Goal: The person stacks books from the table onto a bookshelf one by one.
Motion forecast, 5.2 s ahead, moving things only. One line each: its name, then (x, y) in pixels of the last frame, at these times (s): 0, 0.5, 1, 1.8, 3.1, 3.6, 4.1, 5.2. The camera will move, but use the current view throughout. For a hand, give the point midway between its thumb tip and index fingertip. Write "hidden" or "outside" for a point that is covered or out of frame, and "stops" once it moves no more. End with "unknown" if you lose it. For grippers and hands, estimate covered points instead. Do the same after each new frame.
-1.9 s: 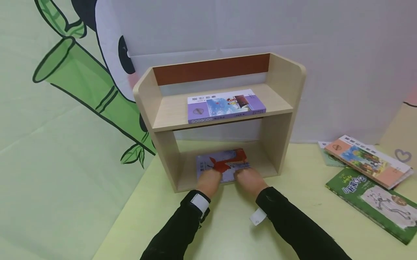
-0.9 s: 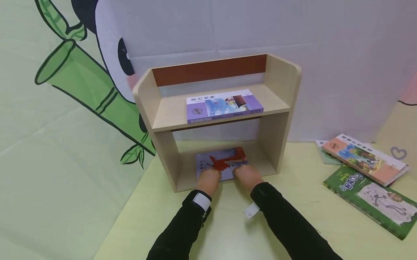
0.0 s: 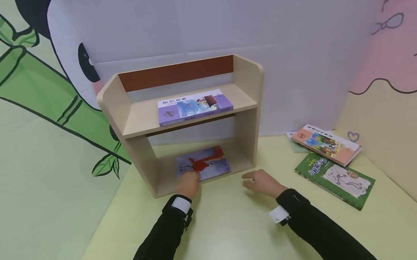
orange and white book with colorful picture: (326, 144) (326, 144) (327, 143) (326, 143) (323, 148) (323, 146) (325, 146) (291, 168)
left hand: (190, 181) (194, 181) (194, 180) (194, 179) (193, 179) (193, 178) (193, 179) (231, 177)
right hand: (237, 180) (315, 170) (333, 160) (328, 164) (316, 159) (314, 153) (317, 151) (297, 173)

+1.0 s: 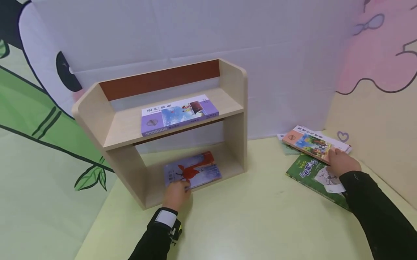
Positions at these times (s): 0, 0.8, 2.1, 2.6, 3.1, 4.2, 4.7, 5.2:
orange and white book with colorful picture: (316, 144) (315, 145) (312, 149) (313, 148) (314, 148) (279, 174) (245, 200) (227, 196)
left hand: (184, 188) (184, 187) (183, 187) (183, 185) (182, 187) (220, 184) (216, 183) (201, 191)
right hand: (323, 161) (319, 165) (306, 160) (305, 155) (307, 153) (286, 178) (250, 198) (239, 196)

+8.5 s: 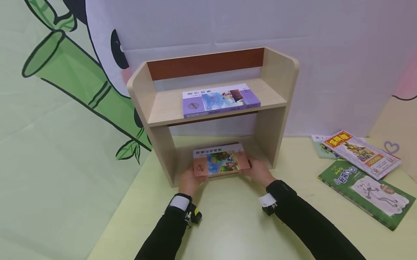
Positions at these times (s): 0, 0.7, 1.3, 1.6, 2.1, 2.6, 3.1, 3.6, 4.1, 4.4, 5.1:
white cartoon book with red and yellow title: (362, 154) (362, 154) (362, 154) (362, 154) (362, 154) (362, 154) (362, 154) (361, 151) (362, 151) (362, 152) (349, 171)
left hand: (197, 172) (194, 174) (195, 172) (195, 173) (195, 175) (197, 174) (209, 173) (214, 181) (213, 184) (214, 186) (218, 190)
right hand: (235, 164) (235, 167) (235, 167) (235, 167) (236, 169) (243, 168) (293, 173) (363, 169) unknown

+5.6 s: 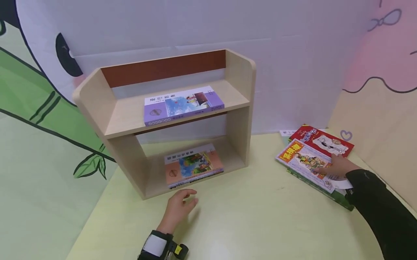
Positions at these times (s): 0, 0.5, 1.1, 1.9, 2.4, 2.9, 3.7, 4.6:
white cartoon book with red and yellow title: (309, 165) (306, 175) (305, 179) (308, 181) (310, 184) (310, 184) (285, 162) (208, 133)
left hand: (192, 196) (213, 191) (261, 163) (269, 165) (278, 167) (280, 167) (255, 154) (179, 141)
right hand: (317, 164) (311, 174) (307, 177) (308, 178) (309, 181) (309, 182) (304, 158) (241, 123)

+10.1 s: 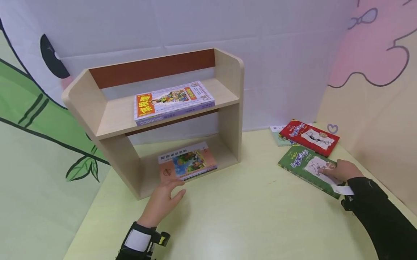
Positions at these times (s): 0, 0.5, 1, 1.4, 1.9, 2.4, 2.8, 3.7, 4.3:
green Wimpy Kid book: (313, 170) (310, 175) (298, 177) (287, 179) (263, 198) (256, 204) (247, 206) (221, 197) (197, 184)
left hand: (179, 187) (182, 190) (183, 192) (192, 186) (217, 179) (224, 186) (217, 193) (192, 193) (173, 187)

